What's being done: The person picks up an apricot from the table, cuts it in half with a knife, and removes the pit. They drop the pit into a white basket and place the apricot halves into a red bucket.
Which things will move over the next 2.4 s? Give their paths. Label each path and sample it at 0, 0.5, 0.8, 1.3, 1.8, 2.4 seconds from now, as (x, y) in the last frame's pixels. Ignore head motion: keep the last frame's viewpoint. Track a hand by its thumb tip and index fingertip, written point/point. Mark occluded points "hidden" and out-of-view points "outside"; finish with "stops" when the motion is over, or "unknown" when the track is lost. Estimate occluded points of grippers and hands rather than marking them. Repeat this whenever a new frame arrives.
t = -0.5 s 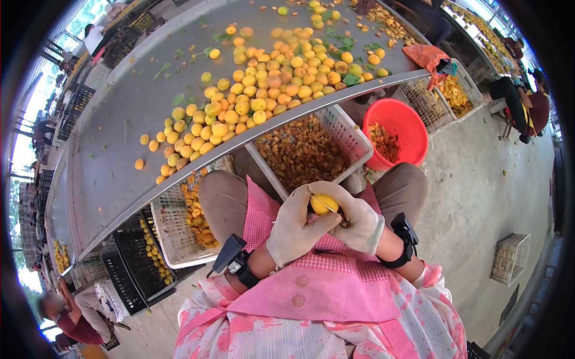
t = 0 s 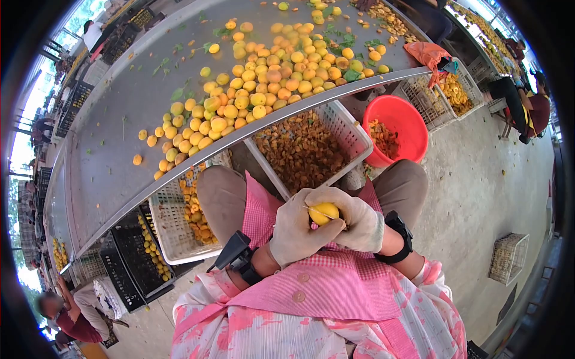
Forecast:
yellow apricot: (323, 213) (324, 198) (313, 198) (323, 202) (338, 213) (339, 218)
small curved knife: (340, 222) (342, 212) (377, 198) (419, 176) (444, 189) (427, 178)
left hand: (339, 222)/(327, 198) (333, 210)/(327, 191) (321, 209)/(323, 184) (313, 199)/(332, 184) (328, 203)/(351, 197) (350, 214)/(348, 203)
right hand: (320, 231)/(310, 198) (328, 222)/(320, 173) (372, 183)/(370, 154) (395, 163)/(379, 165) (421, 164)/(405, 154) (398, 156)/(385, 149)

